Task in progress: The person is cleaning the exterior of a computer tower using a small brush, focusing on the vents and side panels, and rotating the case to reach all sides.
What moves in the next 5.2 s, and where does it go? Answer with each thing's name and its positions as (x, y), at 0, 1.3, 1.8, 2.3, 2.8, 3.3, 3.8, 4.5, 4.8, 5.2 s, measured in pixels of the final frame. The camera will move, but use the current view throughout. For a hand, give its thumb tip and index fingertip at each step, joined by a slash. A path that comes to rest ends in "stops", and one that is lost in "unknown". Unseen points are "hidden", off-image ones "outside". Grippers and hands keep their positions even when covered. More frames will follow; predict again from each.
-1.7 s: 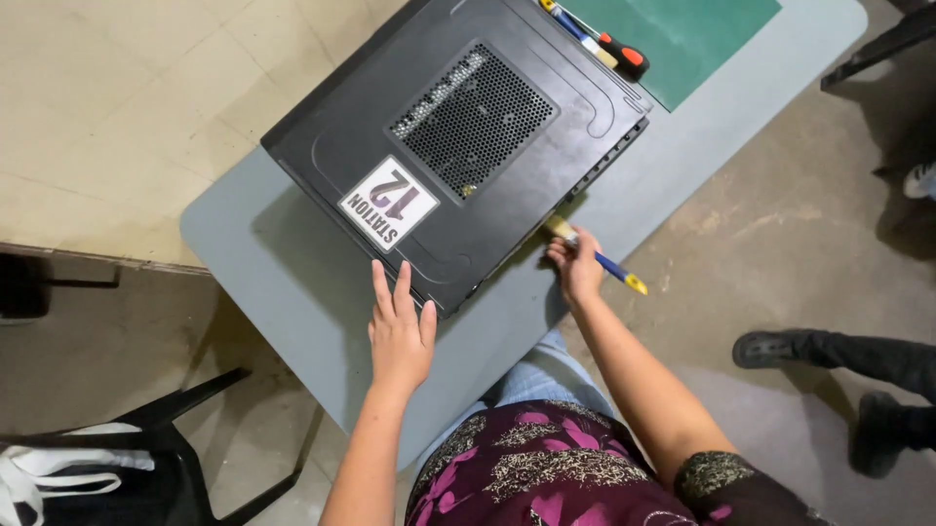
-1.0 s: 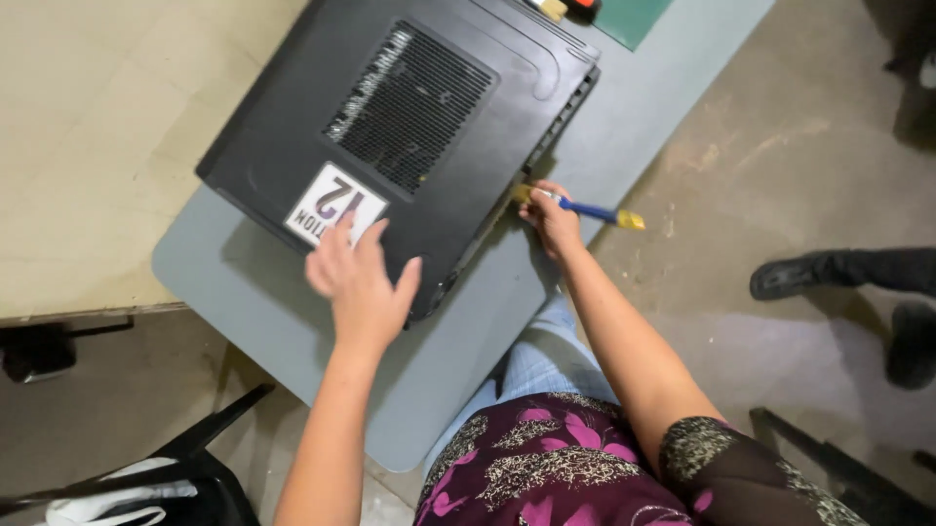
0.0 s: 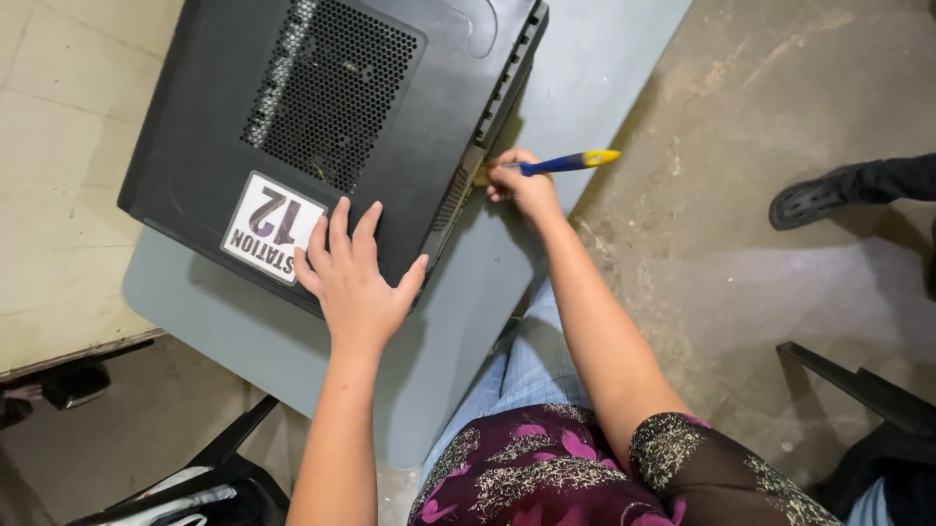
small paintbrush with blue and yellow handle: (547, 167) (550, 176) (529, 188) (511, 232) (518, 223) (553, 169) (564, 154) (526, 213) (531, 189) (511, 229)
right hand: (491, 170)/(494, 162) (494, 178)/(495, 175) (479, 198)/(479, 200) (462, 232)/(463, 228) (472, 212)/(473, 214) (500, 162)/(503, 166) (513, 145)/(515, 143) (475, 206)/(477, 211) (483, 196)/(485, 203) (466, 225)/(467, 231)

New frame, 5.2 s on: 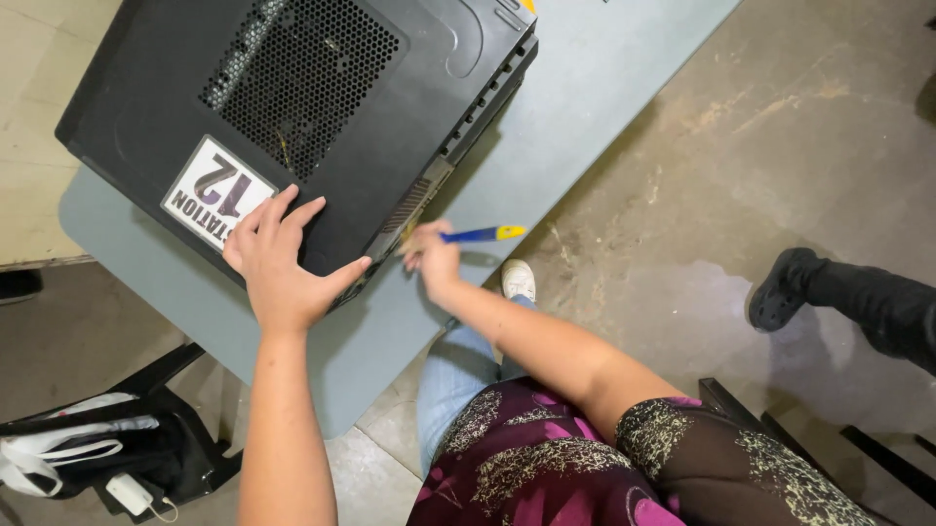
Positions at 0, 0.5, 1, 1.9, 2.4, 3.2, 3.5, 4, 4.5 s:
small paintbrush with blue and yellow handle: (465, 237) (496, 213) (515, 192) (464, 231) (528, 176) (470, 229) (524, 172) (455, 237) (467, 230)
right hand: (422, 223)/(421, 230) (450, 196)/(448, 202) (468, 175)/(467, 180) (417, 230)/(415, 230) (479, 147)/(481, 156) (419, 219)/(418, 226) (464, 168)/(464, 174) (403, 237)/(405, 239) (425, 223)/(424, 229)

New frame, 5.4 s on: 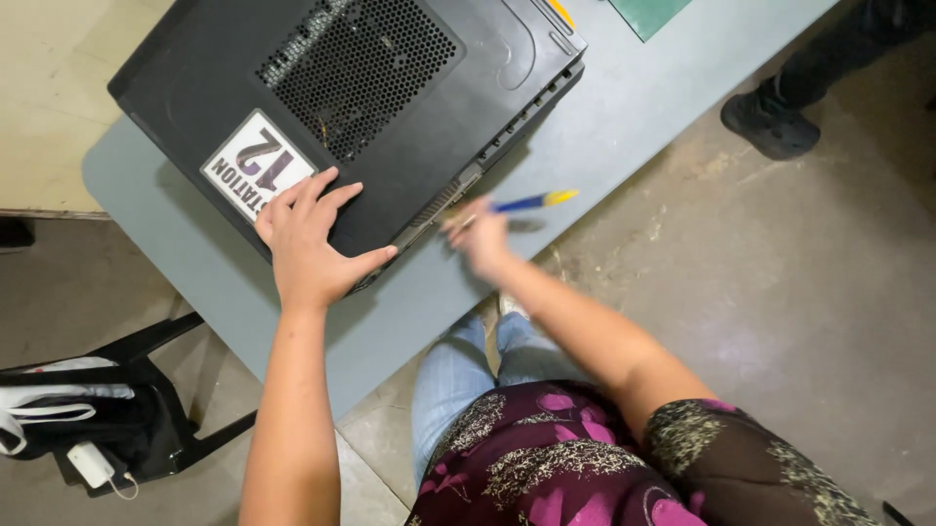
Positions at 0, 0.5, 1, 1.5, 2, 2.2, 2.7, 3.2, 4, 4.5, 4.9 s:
small paintbrush with blue and yellow handle: (512, 206) (561, 181) (623, 141) (617, 139) (453, 263) (474, 240) (450, 268) (417, 304) (430, 284) (455, 262) (391, 307)
left hand: (396, 247)/(358, 187) (392, 248)/(356, 186) (390, 251)/(355, 189) (388, 251)/(354, 190) (392, 251)/(353, 188) (389, 254)/(352, 191) (380, 257)/(342, 195) stops
right hand: (467, 206)/(457, 215) (514, 159)/(517, 162) (571, 102)/(573, 112) (562, 113)/(565, 118) (408, 250)/(411, 256) (426, 230)/(423, 237) (411, 254)/(408, 255) (385, 276)/(382, 275) (407, 262)/(406, 260) (437, 237)/(434, 233) (369, 288)/(367, 284)

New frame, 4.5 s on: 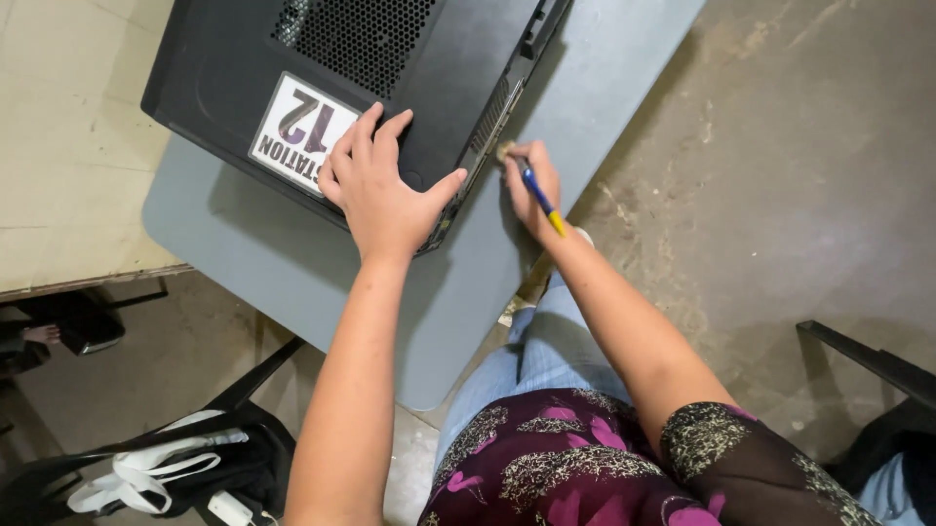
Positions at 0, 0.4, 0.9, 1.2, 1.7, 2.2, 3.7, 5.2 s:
small paintbrush with blue and yellow handle: (532, 186) (478, 255) (540, 231) (587, 185) (514, 240) (424, 370) outside outside
left hand: (462, 167)/(407, 117) (461, 162)/(406, 114) (461, 167)/(403, 114) (402, 157)/(383, 132) (300, 329)/(304, 316) (334, 364)/(334, 345) (338, 160)/(316, 147) (458, 11)/(439, 3)
right hand: (505, 165)/(500, 161) (451, 242)/(447, 238) (500, 223)/(506, 210) (557, 168)/(548, 162) (484, 225)/(485, 233) (402, 377)/(396, 364) outside outside

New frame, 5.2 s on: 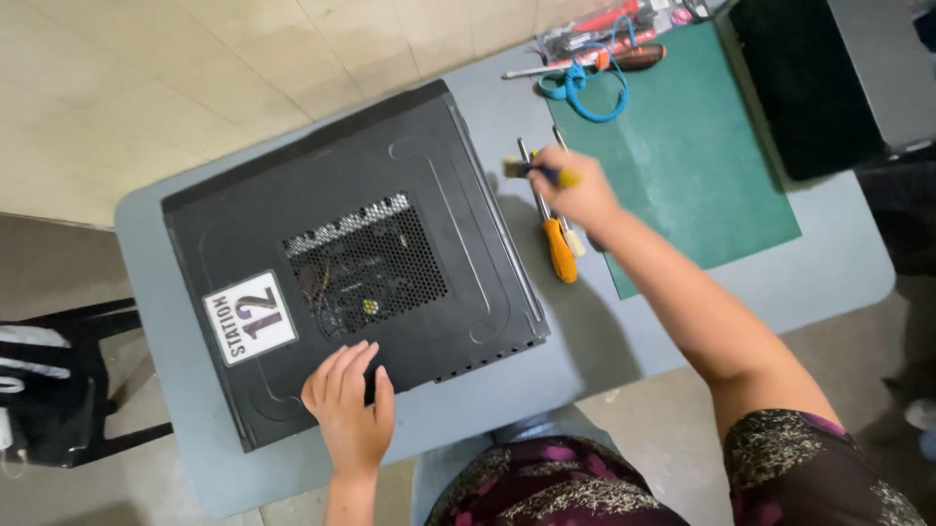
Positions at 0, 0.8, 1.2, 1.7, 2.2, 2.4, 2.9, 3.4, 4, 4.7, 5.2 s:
small paintbrush with blue and yellow handle: (541, 172) (486, 396) (570, 383) (463, 437) outside outside (202, 474) (203, 409) (147, 436) (155, 288) (180, 320)
left hand: (378, 369)/(376, 348) (338, 417)/(343, 401) (209, 512)/(215, 490) (198, 512)/(206, 491) outside/(206, 502) outside/(223, 511) (217, 481)/(203, 457) (136, 503)/(108, 495) (170, 447)/(208, 421) (167, 318)/(170, 320) (172, 342)/(179, 336)
right hand: (536, 183)/(541, 179) (479, 431)/(483, 419) (566, 393)/(565, 400) (462, 440)/(454, 440) outside outside (214, 446)/(217, 450) (233, 441)/(231, 444) (176, 432)/(178, 431) (452, 403)/(439, 391) (480, 385)/(510, 391)

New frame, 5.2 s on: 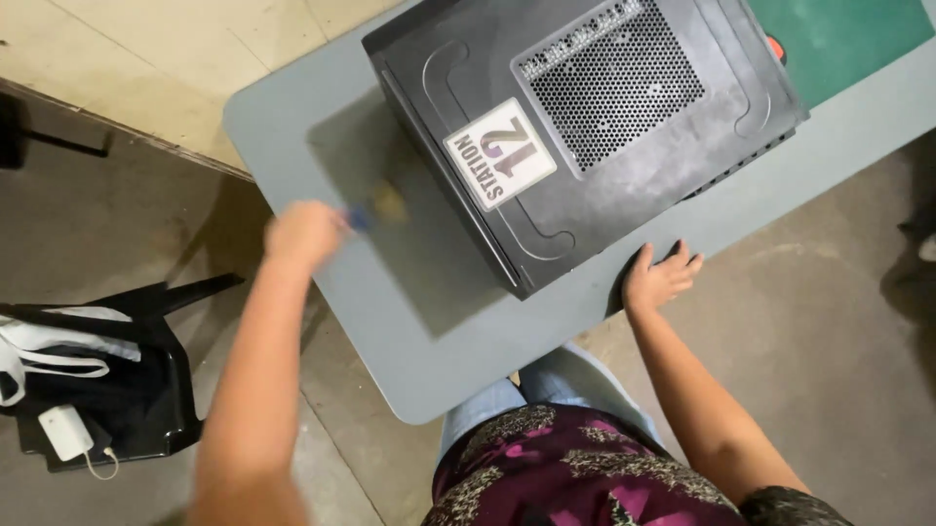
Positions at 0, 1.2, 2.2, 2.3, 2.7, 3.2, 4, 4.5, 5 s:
small paintbrush with blue and yellow handle: (355, 218) (324, 100) (449, 372) (456, 334) (480, 373) (725, 225) (800, 177) outside (852, 159)
left hand: (354, 241)/(354, 238) (296, 103)/(297, 106) (429, 369)/(424, 367) (451, 347)/(450, 340) (481, 369)/(480, 343) (460, 374)/(453, 362) (701, 258)/(683, 253) (755, 210)/(738, 204) (810, 134)/(798, 126)
right hand: (650, 246)/(685, 242) (648, 245)/(682, 241) (637, 251)/(679, 244) (582, 290)/(605, 271) (469, 381)/(467, 358) (697, 227)/(694, 215) (821, 168)/(793, 176) (913, 114)/(911, 103) (849, 161)/(830, 156)

